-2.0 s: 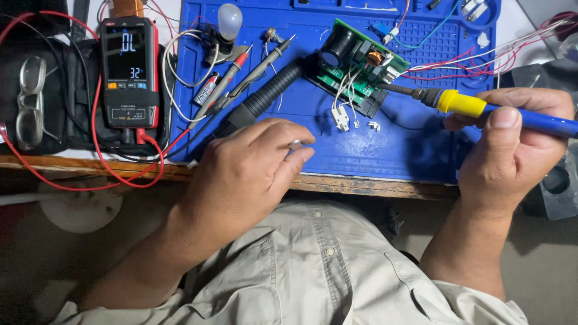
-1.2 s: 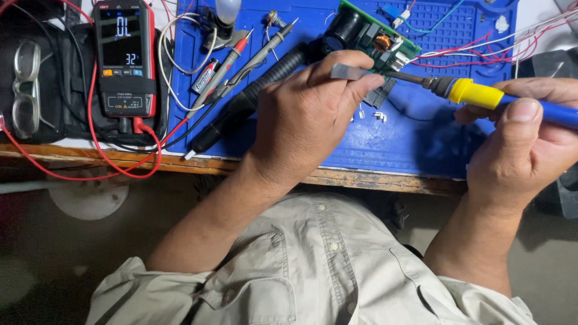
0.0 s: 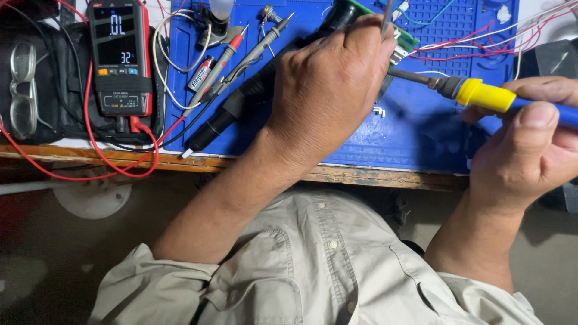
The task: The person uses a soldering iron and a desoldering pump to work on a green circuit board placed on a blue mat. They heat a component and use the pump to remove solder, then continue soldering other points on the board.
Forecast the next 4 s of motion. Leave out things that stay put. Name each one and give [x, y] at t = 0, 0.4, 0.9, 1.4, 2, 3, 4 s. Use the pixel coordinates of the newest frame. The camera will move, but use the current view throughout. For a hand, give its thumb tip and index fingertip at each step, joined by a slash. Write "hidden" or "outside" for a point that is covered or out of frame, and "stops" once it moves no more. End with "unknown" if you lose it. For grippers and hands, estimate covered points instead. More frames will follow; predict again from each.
blue and yellow soldering iron: [486, 96] [467, 100] [462, 105] [460, 108] [459, 107] [472, 93] [460, 104]
left hand: [393, 34]/[376, 39] [395, 34]/[380, 26] [394, 31]/[382, 20] [394, 33]/[384, 19] [396, 31]/[385, 15] [395, 30]/[384, 22] [394, 31]/[382, 25]
right hand: [539, 111]/[521, 97] [514, 112]/[511, 99] [504, 122]/[509, 113] [500, 127]/[506, 113] [501, 125]/[507, 113] [520, 105]/[510, 93] [504, 122]/[507, 110]

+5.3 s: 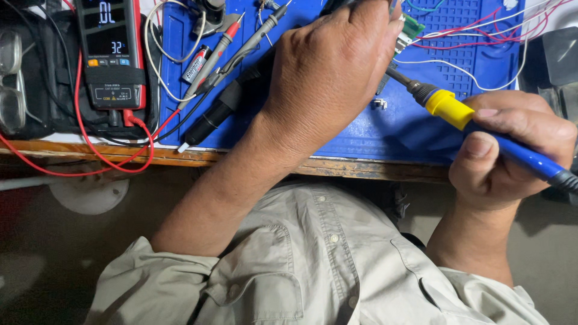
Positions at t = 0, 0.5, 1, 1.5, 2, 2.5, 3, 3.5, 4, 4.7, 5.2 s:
blue and yellow soldering iron: [451, 109] [452, 108] [450, 107] [471, 99] [476, 84] [480, 79] [472, 87] [480, 92] [464, 99] [456, 106] [451, 110]
left hand: [399, 18]/[384, 13] [399, 19]/[382, 17] [398, 8]/[381, 18] [399, 12]/[381, 21] [397, 16]/[379, 22] [395, 13]/[381, 19] [395, 14]/[379, 24] [396, 14]/[379, 22] stops
right hand: [479, 136]/[492, 117] [483, 136]/[498, 116] [482, 135]/[494, 116] [512, 121]/[515, 106] [524, 99]/[519, 83] [534, 91]/[518, 80] [520, 100]/[516, 89] [529, 109]/[521, 93] [504, 120]/[503, 107] [489, 131]/[498, 112] [480, 136]/[491, 120]

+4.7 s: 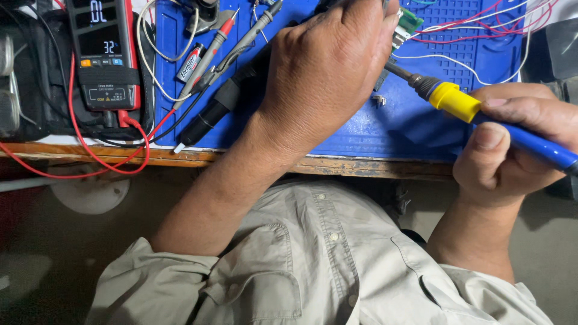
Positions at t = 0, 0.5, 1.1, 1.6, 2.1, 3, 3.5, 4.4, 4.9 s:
blue and yellow soldering iron: [455, 102] [450, 107] [475, 100] [476, 79] [487, 67] [481, 75] stops
metal tweezers: [386, 5] [384, 5] [381, 7] [378, 12] [372, 16] [364, 13] [363, 11] [368, 12] [377, 12]
left hand: [394, 12]/[377, 13] [395, 13]/[378, 13] [392, 13]/[374, 20] [390, 19]/[369, 31] [388, 20]/[367, 26] [381, 21]/[369, 20] [377, 18]/[368, 20] [383, 23]/[370, 20] [392, 17]/[370, 24]
right hand: [489, 128]/[498, 108] [479, 134]/[492, 116] [512, 124]/[514, 108] [528, 93]/[518, 79] [551, 73]/[511, 73] [537, 87]/[526, 73] stops

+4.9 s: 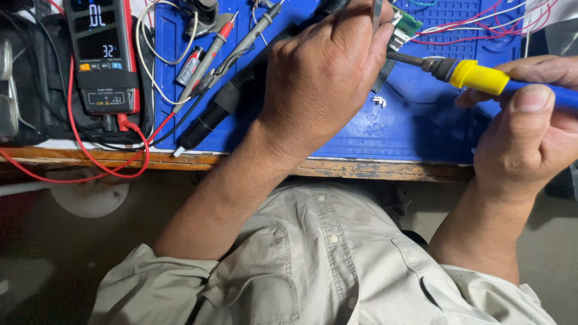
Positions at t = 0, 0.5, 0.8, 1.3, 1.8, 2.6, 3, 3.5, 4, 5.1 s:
blue and yellow soldering iron: [480, 78] [472, 90] [466, 96] [456, 101] [454, 104] [447, 110] [447, 110] [452, 107] [452, 106] [481, 74]
right hand: [536, 93]/[523, 76] [524, 105]/[516, 89] [508, 116]/[507, 104] [494, 126]/[497, 107] [487, 131]/[497, 110] [472, 142]/[483, 120] [473, 141]/[485, 120] [481, 134]/[492, 116] [482, 132]/[493, 115] [538, 85]/[512, 77]

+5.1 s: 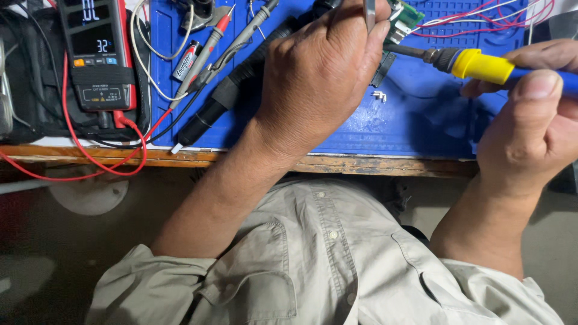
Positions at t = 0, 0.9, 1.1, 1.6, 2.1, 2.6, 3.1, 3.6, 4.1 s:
blue and yellow soldering iron: [484, 67] [487, 64] [489, 62] [497, 53] stops
left hand: [386, 16]/[362, 25] [388, 27]/[373, 12] [387, 28]/[374, 14] [385, 26]/[375, 16] [385, 28]/[362, 22] [385, 29]/[358, 26] stops
right hand: [543, 77]/[515, 70] [550, 71]/[505, 72] [557, 69]/[511, 66] [561, 55]/[512, 52] [561, 53]/[518, 49] [559, 55]/[517, 49] [558, 54]/[518, 51] [557, 52]/[523, 43] [554, 58]/[521, 45]

